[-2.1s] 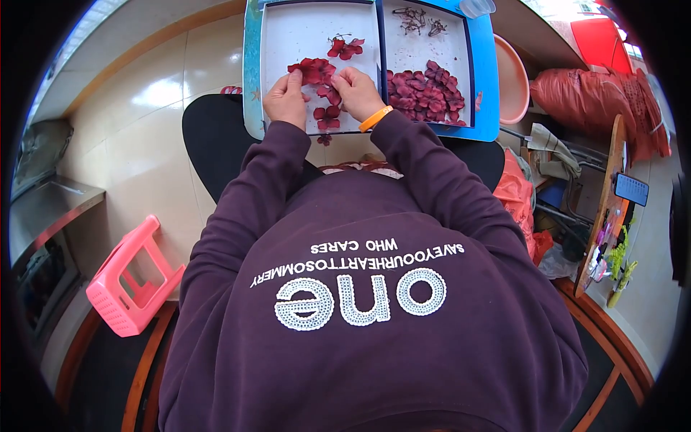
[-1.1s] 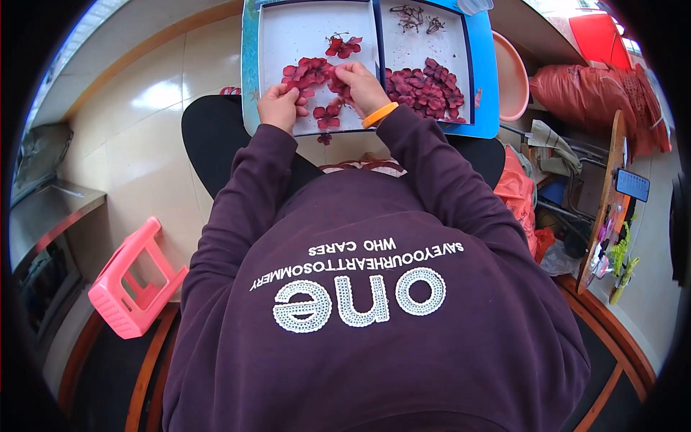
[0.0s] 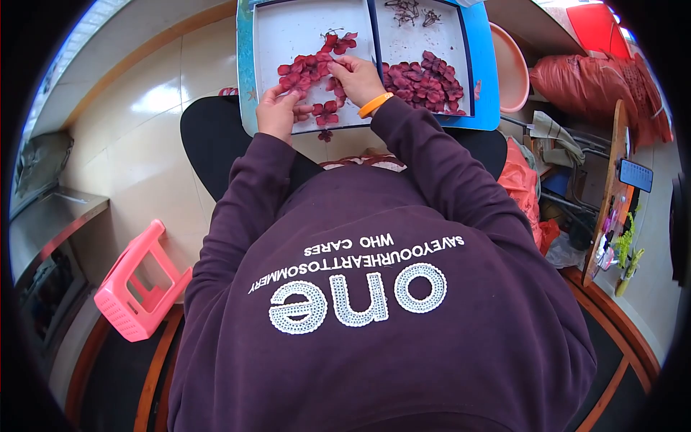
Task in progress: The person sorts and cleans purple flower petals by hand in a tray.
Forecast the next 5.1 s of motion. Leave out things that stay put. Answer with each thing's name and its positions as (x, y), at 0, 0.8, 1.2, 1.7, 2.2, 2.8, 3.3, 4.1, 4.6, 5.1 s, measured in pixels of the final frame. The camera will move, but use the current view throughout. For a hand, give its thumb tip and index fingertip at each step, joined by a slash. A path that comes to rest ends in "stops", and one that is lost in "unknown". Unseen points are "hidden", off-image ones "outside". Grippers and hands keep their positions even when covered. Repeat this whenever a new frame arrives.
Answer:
purple flower petals: hidden hidden hidden (433, 60) (364, 63) (322, 71) (352, 65) (330, 75) (328, 84) (330, 81)
left hand: (296, 94)/(292, 86) (306, 92)/(300, 84) (308, 90)/(302, 83) (326, 88)/(323, 77) (355, 71)/(353, 68) (308, 73)/(315, 76) (316, 72)/(322, 75) (321, 78)/(326, 77) (315, 82)/(319, 76) (322, 73)/(331, 76)
right hand: (330, 70)/(328, 72) (338, 62)/(336, 59) (420, 47)/(416, 48) (441, 59)/(444, 56) (377, 66)/(380, 62) (323, 70)/(327, 76) (351, 66)/(349, 71) (335, 66)/(338, 78) (348, 67)/(347, 72) (338, 75)/(341, 81)

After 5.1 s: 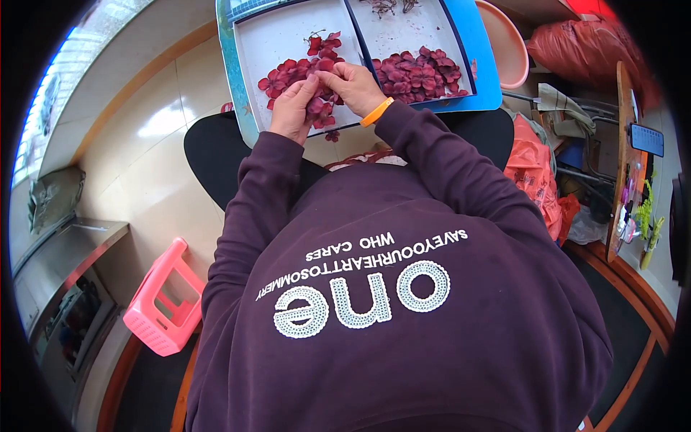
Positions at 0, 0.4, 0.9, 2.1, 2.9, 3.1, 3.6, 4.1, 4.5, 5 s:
left hand: (308, 80)/(318, 81) (284, 83)/(298, 85) (281, 76)/(294, 76) (309, 80)/(317, 82) (314, 80)/(322, 83) (306, 79)/(316, 84) (302, 81)/(314, 83) (300, 81)/(311, 84) (307, 80)/(311, 82) (310, 75)/(317, 84)

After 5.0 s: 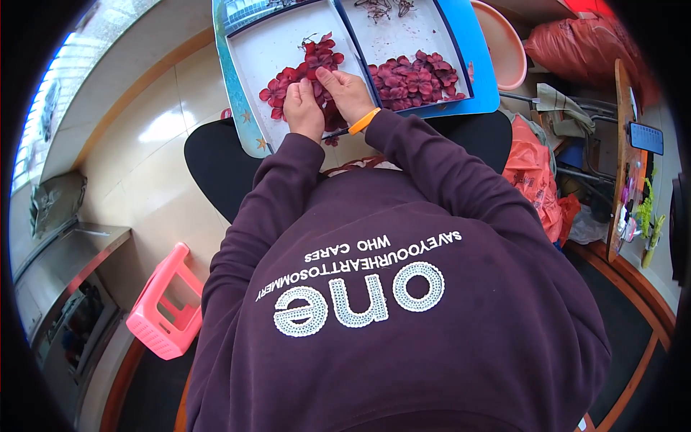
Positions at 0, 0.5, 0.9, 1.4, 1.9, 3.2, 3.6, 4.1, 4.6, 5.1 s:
purple flower petals: hidden hidden hidden hidden hidden (422, 75) (407, 72) (402, 85) (391, 79) (332, 79)
left hand: (307, 82)/(314, 91) (324, 86)/(325, 88) (315, 85)/(317, 86) (307, 82)/(314, 94) (294, 80)/(307, 86) (344, 93)/(344, 91) (386, 89)/(384, 87) (330, 91)/(325, 90) (377, 89)/(371, 80) (323, 81)/(326, 80)
right hand: (322, 80)/(323, 89) (328, 77)/(333, 89) (326, 83)/(331, 93) (326, 78)/(332, 90) (329, 74)/(332, 87) (426, 75)/(431, 76) (424, 71)/(423, 69) (411, 81)/(411, 77) (405, 84)/(408, 80) (347, 78)/(347, 72)

